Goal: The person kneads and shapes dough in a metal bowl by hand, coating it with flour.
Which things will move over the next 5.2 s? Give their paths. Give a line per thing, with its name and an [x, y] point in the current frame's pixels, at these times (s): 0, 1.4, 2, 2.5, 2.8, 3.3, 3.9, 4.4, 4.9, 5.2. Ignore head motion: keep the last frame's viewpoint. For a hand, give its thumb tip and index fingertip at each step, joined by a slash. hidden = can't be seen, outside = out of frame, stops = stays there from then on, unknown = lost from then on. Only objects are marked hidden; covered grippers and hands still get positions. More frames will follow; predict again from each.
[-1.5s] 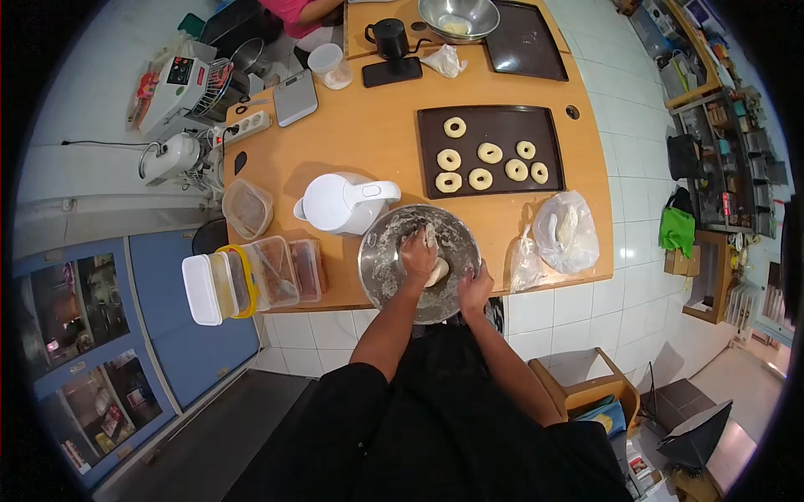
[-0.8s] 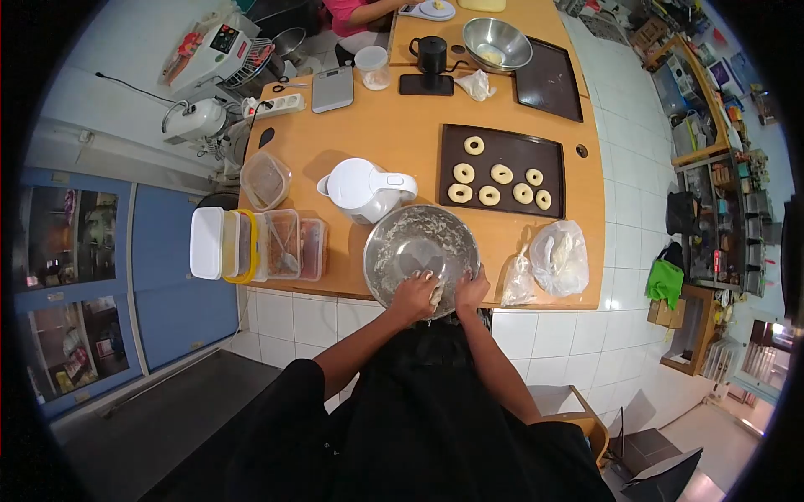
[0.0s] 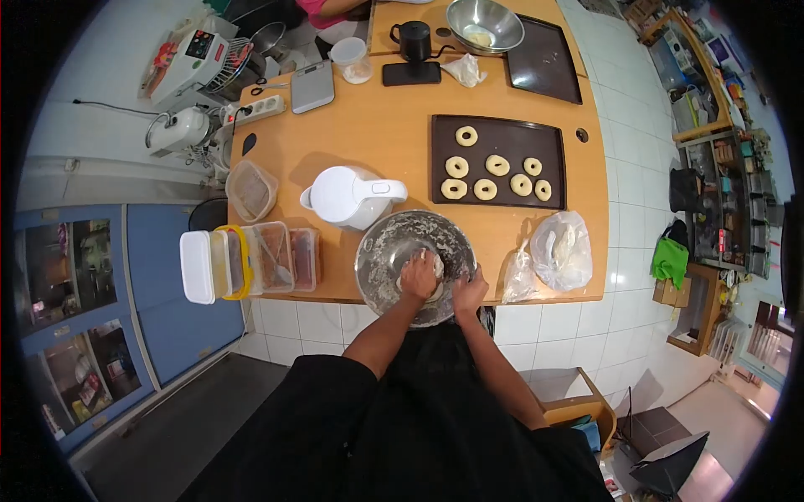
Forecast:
lump of pale dough: [426, 276] [413, 289] [415, 285] [412, 274] [412, 271] [427, 272] [434, 285] [427, 267] stops
left hand: [438, 268]/[429, 256] [407, 279]/[404, 258] [403, 285]/[407, 271] [399, 277]/[413, 263] [402, 270]/[409, 254] [430, 278]/[430, 262] [440, 281]/[432, 276] [441, 264]/[436, 251] [440, 240]/[433, 232] [430, 250]/[430, 240]

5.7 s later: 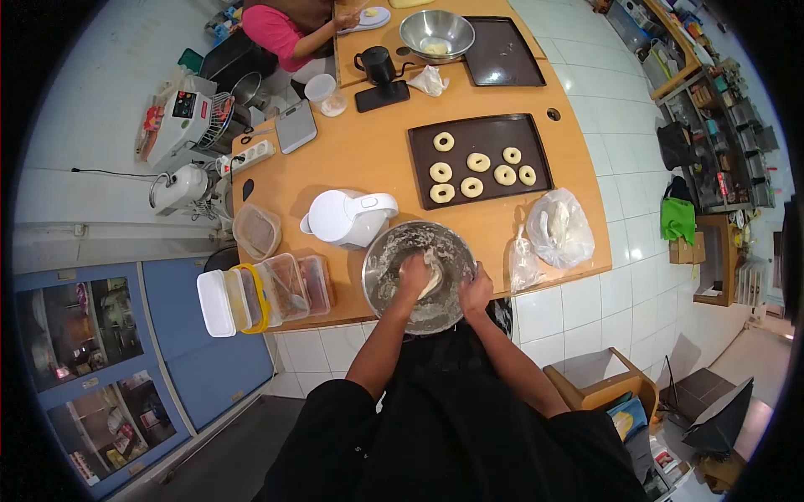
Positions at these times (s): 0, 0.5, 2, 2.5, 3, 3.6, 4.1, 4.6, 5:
lump of pale dough: [428, 280] [431, 285] [428, 287] [425, 277] [428, 284] [432, 288] [431, 304] [438, 285] [434, 281]
left hand: [428, 262]/[426, 257] [435, 280]/[439, 259] [436, 279]/[426, 263] [438, 254]/[428, 246] [419, 265]/[412, 246] [425, 289]/[424, 269] [433, 291]/[430, 281] [440, 284]/[433, 270] [439, 274]/[429, 260]

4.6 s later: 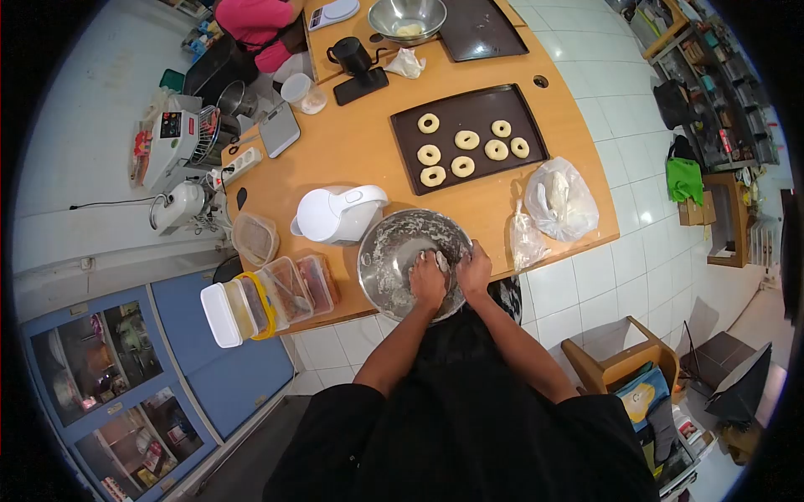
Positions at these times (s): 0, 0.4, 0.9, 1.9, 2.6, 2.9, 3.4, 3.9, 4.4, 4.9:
large floury metal mixing bowl: [415, 265] [414, 264] [418, 258] [427, 266] stops
lump of pale dough: [438, 271] [434, 267] [431, 260] [441, 292] [440, 277] [441, 279] [440, 273] [438, 273] [443, 270] [436, 272]
left hand: [441, 269]/[431, 257] [439, 259]/[427, 247] [431, 239]/[421, 234] [436, 265]/[433, 261] [446, 287]/[443, 267] [432, 281]/[434, 263] [439, 266]/[443, 257] [439, 271]/[440, 263] [439, 272]/[441, 258] [422, 265]/[423, 253]
right hand: [467, 255]/[469, 245] [466, 252]/[470, 246] [470, 259]/[473, 253] [478, 263]/[484, 255] [482, 257]/[488, 248] [484, 257]/[492, 241] [453, 272]/[452, 252] [442, 263]/[445, 260] [452, 252]/[454, 261] [443, 259]/[452, 261]

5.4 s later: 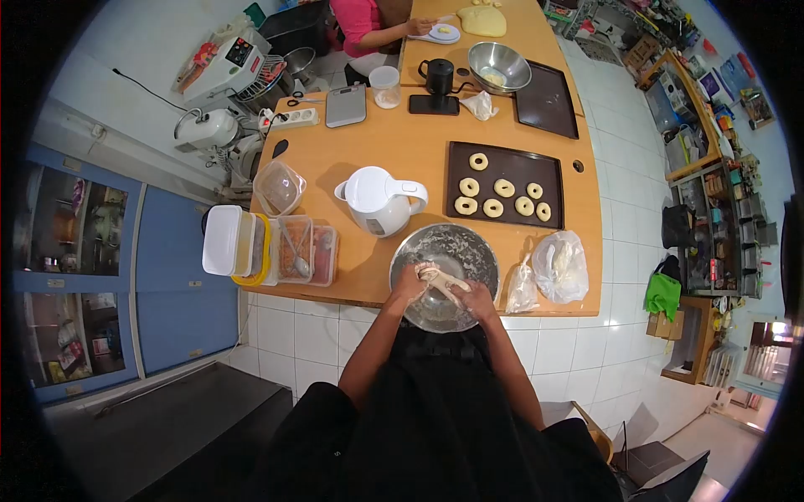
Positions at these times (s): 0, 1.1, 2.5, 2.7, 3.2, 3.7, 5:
lump of pale dough: [440, 281] [445, 280] [439, 277] [438, 275] [420, 259] [443, 276] [433, 272]
left hand: [429, 279]/[437, 267] [430, 287]/[436, 273] [448, 283]/[441, 272] [441, 279]/[438, 267] [426, 261]/[432, 256] [428, 263]/[437, 258] [452, 264]/[445, 259]
right hand: [449, 287]/[455, 288] [449, 292]/[458, 269] [445, 294]/[445, 278] [445, 293]/[448, 279] [451, 284]/[457, 269] [456, 283]/[458, 268] [467, 256]/[446, 248]

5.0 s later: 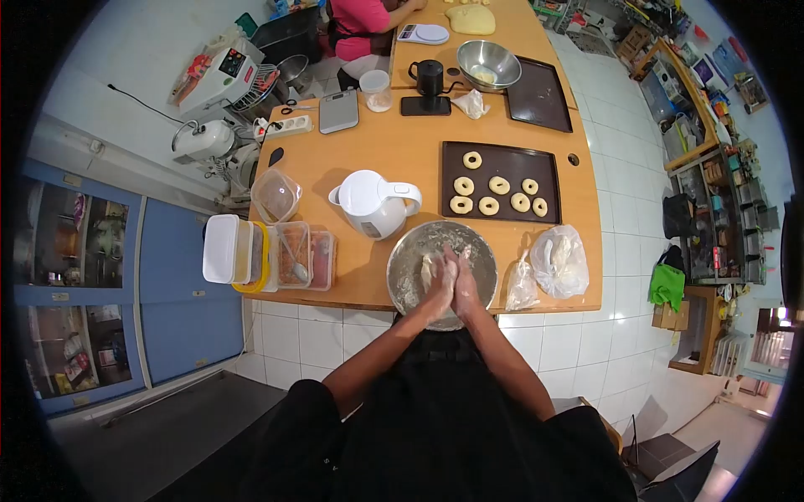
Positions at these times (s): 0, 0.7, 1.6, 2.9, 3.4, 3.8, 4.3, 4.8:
left hand: [448, 263]/[442, 258] [442, 253]/[432, 238] unknown
right hand: [462, 255]/[441, 248] [457, 262]/[436, 252] [481, 259]/[460, 248] [469, 257]/[445, 248] [465, 254]/[445, 244] [460, 259]/[439, 245] [465, 257]/[441, 246] [465, 263]/[437, 251]

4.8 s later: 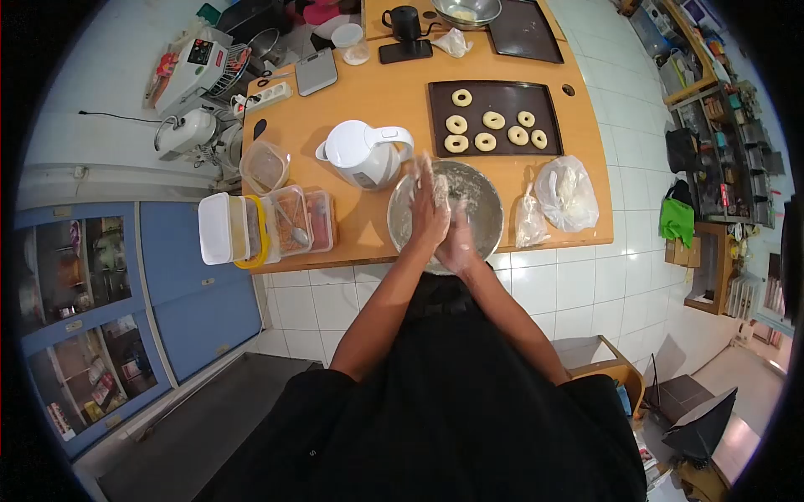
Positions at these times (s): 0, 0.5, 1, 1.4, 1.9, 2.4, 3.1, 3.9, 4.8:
small dough ball: hidden hidden hidden hidden hidden [451, 237] hidden hidden [432, 224]
left hand: [456, 193]/[435, 164] [465, 198]/[447, 167] [459, 197]/[440, 174] [470, 206]/[451, 171] [461, 207]/[444, 177] [446, 194]/[440, 171] [451, 192]/[428, 167] [448, 194]/[427, 174] [423, 215]/[429, 208]
right hand: [466, 200]/[436, 192] [469, 200]/[443, 189] [471, 195]/[443, 185] [471, 201]/[450, 186] [472, 196]/[442, 187] [475, 202]/[437, 195] [465, 197]/[431, 190] [473, 198]/[446, 186] [444, 212]/[430, 208]

